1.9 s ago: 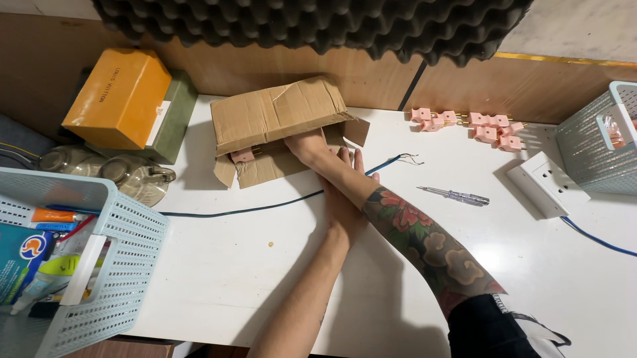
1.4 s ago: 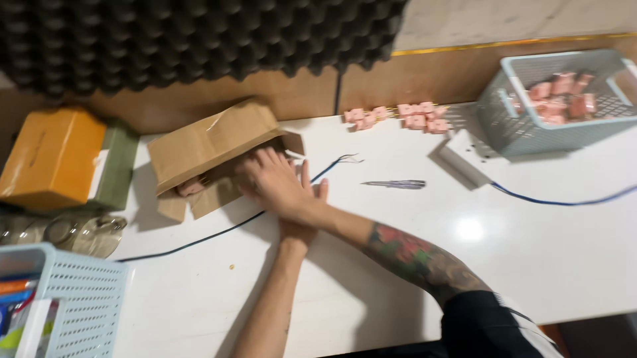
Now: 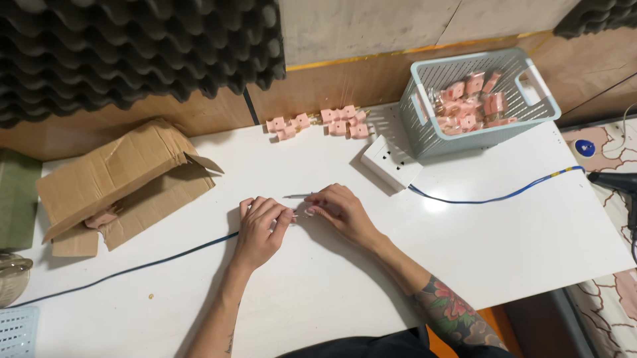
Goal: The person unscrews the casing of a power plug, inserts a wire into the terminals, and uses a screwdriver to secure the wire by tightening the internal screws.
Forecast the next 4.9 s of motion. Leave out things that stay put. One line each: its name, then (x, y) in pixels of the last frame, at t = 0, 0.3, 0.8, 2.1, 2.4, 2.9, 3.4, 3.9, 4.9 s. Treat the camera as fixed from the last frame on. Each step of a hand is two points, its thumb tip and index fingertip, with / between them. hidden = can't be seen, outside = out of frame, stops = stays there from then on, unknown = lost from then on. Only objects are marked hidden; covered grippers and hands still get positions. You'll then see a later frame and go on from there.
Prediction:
blue cable with stripped wire ends: (159, 262) (157, 260) (153, 260) (149, 247) (152, 243) stops
clear-handled screwdriver: (303, 196) (303, 196) (303, 196) (303, 196) (303, 196) (303, 196) (322, 192) (342, 172) (353, 185)
pink power plug: (359, 130) (359, 130) (359, 130) (359, 124) (327, 149) (305, 209) (294, 207) (298, 210) (311, 224)
left hand: (292, 211)/(291, 223) (295, 216)/(292, 226) (295, 219)/(291, 233) (246, 199)/(256, 182) (276, 204)/(279, 186) (309, 222)/(297, 204) (302, 217)/(291, 198) (305, 220)/(296, 201) (305, 230)/(310, 199)
right hand: (309, 209)/(308, 200) (307, 211)/(305, 207) (310, 214)/(308, 214) (356, 124)/(357, 110) (322, 155)/(324, 141) (308, 213)/(311, 199) (333, 200)/(333, 187) (348, 175)/(351, 164) (361, 171)/(356, 167)

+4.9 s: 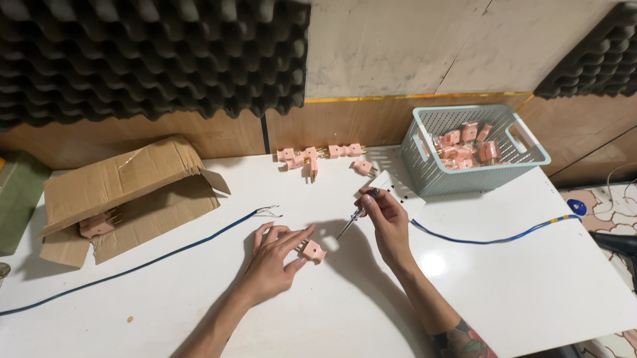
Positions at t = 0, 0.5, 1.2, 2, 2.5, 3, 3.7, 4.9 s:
clear-handled screwdriver: (357, 214) (359, 214) (357, 215) (359, 214) (338, 219) (329, 229) (322, 240) (315, 255)
pink power plug: (313, 252) (311, 260) (303, 252) (300, 239) (289, 230) (293, 243) (302, 254) (311, 261)
left hand: (305, 259)/(314, 226) (330, 269)/(323, 258) (310, 264)/(315, 245) (307, 246)/(305, 225) (293, 229)/(291, 211) (307, 248)/(298, 215) (321, 263)/(310, 222) (324, 267)/(316, 251)
right hand: (366, 198)/(361, 195) (370, 196)/(363, 195) (364, 199)/(358, 195) (369, 197)/(364, 190) (359, 216)/(351, 202) (346, 224)/(338, 212) (338, 237)/(332, 224) (317, 254)/(316, 235)

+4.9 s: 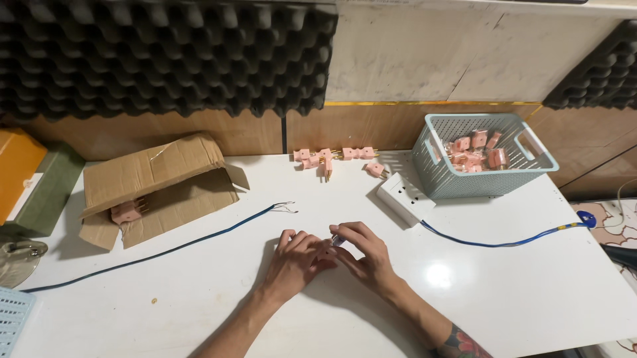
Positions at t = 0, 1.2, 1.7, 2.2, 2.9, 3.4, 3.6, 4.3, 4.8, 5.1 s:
right hand: (332, 247)/(332, 229) (338, 242)/(334, 226) (347, 239)/(346, 220) (338, 243)/(338, 229) (343, 242)/(343, 232) (344, 238)/(344, 227) (348, 238)/(343, 227) (349, 243)/(344, 222) (349, 244)/(344, 229) (342, 249)/(340, 239)

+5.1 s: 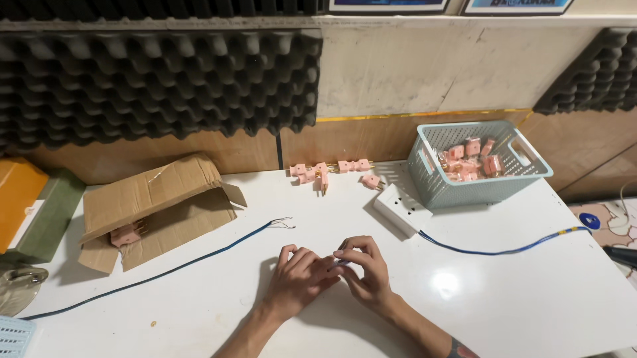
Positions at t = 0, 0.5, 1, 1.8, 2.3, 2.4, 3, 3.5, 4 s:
pink power plug: (327, 271) (328, 269) (329, 270) (328, 272) (329, 270) (328, 271) (327, 269) (325, 263) (324, 257)
left hand: (340, 273)/(337, 257) (340, 273)/(335, 257) (338, 276)/(338, 263) (336, 277)/(334, 267) (335, 276)/(330, 267) (334, 275)/(335, 270) (337, 272)/(331, 263) (330, 272)/(333, 258) (329, 269)/(329, 257)
right hand: (340, 263)/(337, 253) (345, 261)/(338, 251) (340, 262)/(337, 249) (337, 260)/(336, 244) (345, 255)/(339, 238) (340, 261)/(334, 243) (339, 262)/(333, 247) (341, 258)/(333, 237) (337, 258)/(335, 234)

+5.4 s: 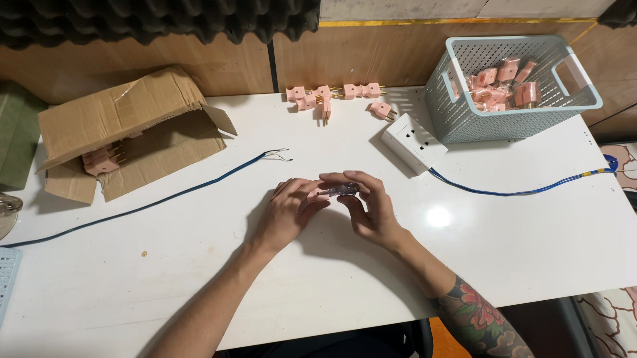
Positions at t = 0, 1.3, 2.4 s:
pink power plug: (316, 195) (313, 189) (264, 154)
left hand: (325, 203)/(325, 184) (318, 199)/(320, 178) (265, 160)/(260, 148)
right hand: (337, 195)/(341, 173) (343, 190)/(341, 171) (349, 177)/(349, 170)

